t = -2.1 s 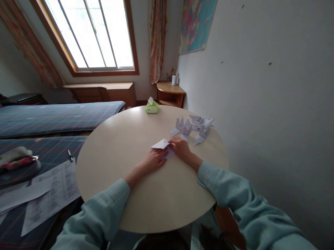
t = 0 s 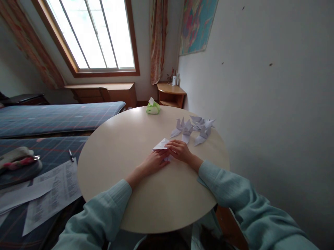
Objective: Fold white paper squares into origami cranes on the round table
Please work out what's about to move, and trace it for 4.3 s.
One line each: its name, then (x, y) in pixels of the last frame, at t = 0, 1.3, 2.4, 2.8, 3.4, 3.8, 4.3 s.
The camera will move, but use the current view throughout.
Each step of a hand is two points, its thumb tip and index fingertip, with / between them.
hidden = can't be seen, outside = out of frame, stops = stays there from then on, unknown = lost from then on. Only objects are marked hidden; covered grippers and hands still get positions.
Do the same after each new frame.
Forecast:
partly folded white origami paper: (163, 147) (165, 154) stops
left hand: (169, 163)/(172, 153) (159, 146)/(155, 148) (160, 148)/(157, 151) (161, 152)/(157, 152) (167, 150)/(161, 151) (163, 154)/(161, 153) (164, 157)/(162, 154)

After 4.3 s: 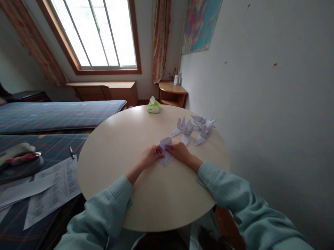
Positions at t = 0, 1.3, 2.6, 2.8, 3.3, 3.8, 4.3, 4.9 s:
left hand: (164, 156)/(162, 153) (167, 167)/(162, 154) (162, 148)/(161, 143) (162, 149)/(161, 143) (161, 148)/(161, 143) (161, 147)/(162, 144) (163, 147)/(163, 141) (164, 146)/(163, 142)
right hand: (166, 149)/(168, 149) (163, 153)/(166, 147) (164, 153)/(164, 145) (164, 154)/(164, 145) (164, 154)/(163, 143) (164, 153)/(163, 144) (164, 152)/(163, 143) (164, 152)/(163, 141)

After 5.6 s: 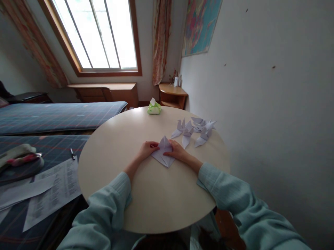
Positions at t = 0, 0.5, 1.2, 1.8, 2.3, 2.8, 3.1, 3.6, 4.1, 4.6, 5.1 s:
left hand: (160, 148)/(160, 146) (160, 149)/(159, 147) (164, 147)/(161, 149) (165, 136)/(166, 136) (161, 148)/(160, 149) (159, 148)/(160, 148) (156, 148)/(161, 149) (163, 152)/(164, 151) (165, 165)/(164, 149) (163, 157)/(161, 141) (164, 151)/(159, 140)
right hand: (164, 154)/(164, 140) (164, 154)/(163, 140) (164, 154)/(164, 141) (164, 154)/(164, 141) (164, 154)/(164, 142) (169, 147)/(170, 148) (172, 148)/(168, 150) (167, 148)/(165, 149) (166, 156)/(166, 144) (167, 151)/(165, 142) (172, 143)/(174, 139)

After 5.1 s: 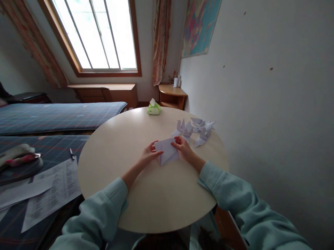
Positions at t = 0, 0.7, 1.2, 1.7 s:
left hand: (163, 151)/(158, 140) (162, 158)/(168, 157) (162, 156)/(164, 147) (162, 163)/(163, 147)
right hand: (171, 143)/(173, 139) (170, 144)/(171, 137) (166, 152)/(162, 149) (169, 164)/(163, 146)

